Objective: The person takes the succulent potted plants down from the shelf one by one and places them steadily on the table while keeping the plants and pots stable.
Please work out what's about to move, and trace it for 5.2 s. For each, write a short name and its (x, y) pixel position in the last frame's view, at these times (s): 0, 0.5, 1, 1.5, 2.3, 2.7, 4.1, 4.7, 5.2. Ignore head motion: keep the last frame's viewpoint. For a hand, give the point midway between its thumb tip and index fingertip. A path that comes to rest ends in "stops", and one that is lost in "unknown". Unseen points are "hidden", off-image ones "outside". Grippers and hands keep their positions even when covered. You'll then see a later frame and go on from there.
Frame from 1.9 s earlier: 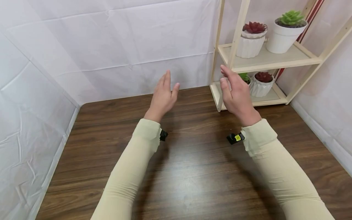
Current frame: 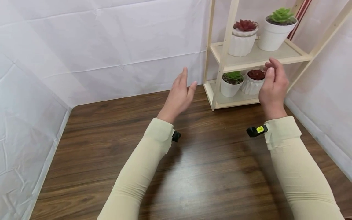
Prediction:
left hand: (192, 75) (199, 73) (206, 72) (212, 71) unknown
right hand: (268, 64) (285, 61) (302, 57) (315, 54) (322, 51) (316, 50) (298, 58) stops

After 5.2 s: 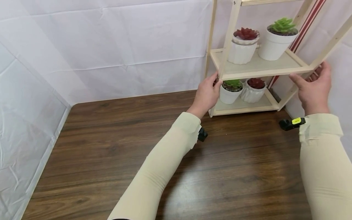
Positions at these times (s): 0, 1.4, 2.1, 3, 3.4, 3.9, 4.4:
three-tier wooden shelf: (259, 60) (261, 59) (262, 59) (266, 59) stops

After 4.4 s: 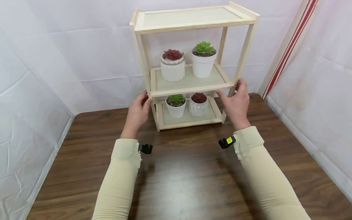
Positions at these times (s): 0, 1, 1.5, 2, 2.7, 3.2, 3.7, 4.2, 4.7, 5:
right hand: (225, 85) (227, 85) (227, 85) (228, 85) (231, 83) (229, 83) (225, 80) (219, 74) (217, 70) (215, 67)

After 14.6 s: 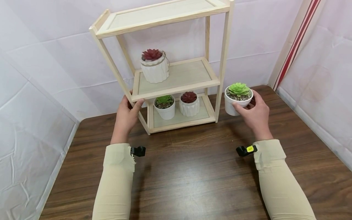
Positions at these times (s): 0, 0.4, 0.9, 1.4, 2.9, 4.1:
large green succulent in smooth white pot: (238, 99) (237, 101) (236, 104) (234, 107) (231, 108) (230, 107)
right hand: (239, 96) (239, 99) (237, 101) (236, 104) (232, 106) (235, 104)

